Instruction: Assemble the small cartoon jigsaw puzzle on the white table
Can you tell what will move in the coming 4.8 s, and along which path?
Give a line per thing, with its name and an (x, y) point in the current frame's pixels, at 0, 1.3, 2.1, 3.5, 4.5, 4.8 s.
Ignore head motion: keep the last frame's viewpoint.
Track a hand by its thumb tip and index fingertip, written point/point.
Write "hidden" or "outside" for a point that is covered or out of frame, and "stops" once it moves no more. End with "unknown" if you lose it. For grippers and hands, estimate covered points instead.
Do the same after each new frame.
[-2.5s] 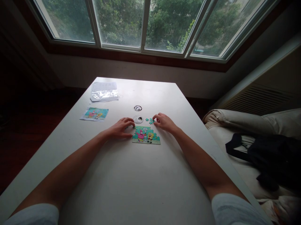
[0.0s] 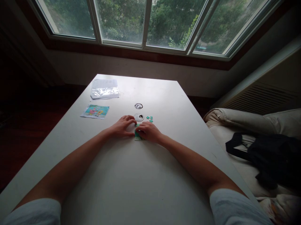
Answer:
small teal jigsaw piece: (148, 117) (148, 117) (148, 117) (148, 120) (141, 124) (137, 126)
right hand: (139, 131)/(136, 132) (154, 118)/(152, 117) (154, 118)/(151, 117) (148, 120)/(148, 119) (143, 125)/(141, 124) (139, 128)/(138, 129)

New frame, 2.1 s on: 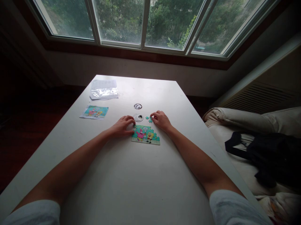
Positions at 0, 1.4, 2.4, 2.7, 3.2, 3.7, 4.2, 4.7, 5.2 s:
small teal jigsaw piece: (147, 118) (147, 121) (140, 124) (137, 126) (136, 126) (137, 126) hidden hidden hidden
right hand: (153, 118)/(150, 117) (147, 120)/(147, 119) (142, 125)/(140, 125) (138, 129)/(137, 129) (137, 129)/(136, 129) (140, 129)/(137, 129) (140, 130)/(135, 131) (141, 131)/(136, 132) (148, 120)/(145, 121)

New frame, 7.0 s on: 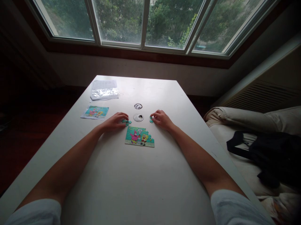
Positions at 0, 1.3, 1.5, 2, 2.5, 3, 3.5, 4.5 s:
left hand: (126, 126)/(128, 121) (127, 121)/(132, 119) (126, 120)/(130, 118) (127, 122)/(128, 122) (128, 123)/(131, 121) (125, 119)/(128, 118) stops

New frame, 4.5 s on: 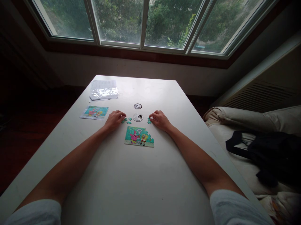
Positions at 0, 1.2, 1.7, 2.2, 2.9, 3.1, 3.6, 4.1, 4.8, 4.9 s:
small teal jigsaw piece: (123, 122) (125, 123) (125, 124) (124, 124) (126, 123) (125, 123) (128, 125) (134, 124) hidden hidden
left hand: (124, 117)/(126, 117) (124, 124)/(126, 122) (125, 125)/(127, 124) (124, 121)/(125, 122) (125, 125)/(127, 124) (125, 126)/(125, 124) (124, 125)/(126, 126) (130, 125)/(132, 124) (133, 129)/(135, 130) (133, 129)/(135, 130)
right hand: (151, 119)/(149, 118) (151, 119)/(149, 118) (151, 120)/(149, 118) (151, 120)/(149, 118) (151, 119)/(150, 118) (151, 119)/(149, 118) (151, 119)/(149, 118) (143, 124)/(141, 124) (141, 134)/(137, 134) (142, 133)/(137, 133)

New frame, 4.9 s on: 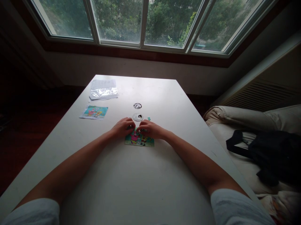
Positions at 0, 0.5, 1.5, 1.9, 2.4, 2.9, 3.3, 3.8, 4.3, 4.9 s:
left hand: (133, 129)/(135, 129) (134, 130)/(135, 129) (133, 130)/(135, 129) (133, 129)/(134, 129) (134, 130)/(134, 129) (137, 138)/(142, 133) (136, 139)/(140, 132) (137, 139)/(142, 133) (136, 138)/(142, 134) (139, 143)/(143, 133)
right hand: (141, 133)/(137, 133) (141, 130)/(138, 132) (141, 128)/(141, 129) (142, 128)/(143, 129) (141, 126)/(141, 125) (146, 123)/(143, 121) (145, 127)/(143, 126) (145, 127)/(143, 127) (146, 126)/(145, 127) (152, 121)/(153, 121)

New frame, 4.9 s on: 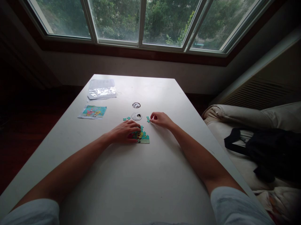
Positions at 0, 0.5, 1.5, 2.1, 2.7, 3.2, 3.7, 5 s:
partly assembled cartoon jigsaw puzzle: (135, 134) (134, 135) (132, 135) (131, 134) (130, 132) (130, 132) (127, 135) (127, 135)
small teal jigsaw piece: (149, 121) (146, 122) (145, 124) stops
left hand: (137, 142)/(142, 132) (136, 139)/(140, 133) (136, 136)/(138, 133) (135, 133)/(137, 132) (135, 133)/(137, 131) (135, 132)/(137, 131) (130, 122)/(131, 125) (123, 120)/(129, 120)
right hand: (150, 120)/(152, 120) (147, 123)/(146, 122) (149, 119)/(147, 117) (147, 121)/(146, 120) stops

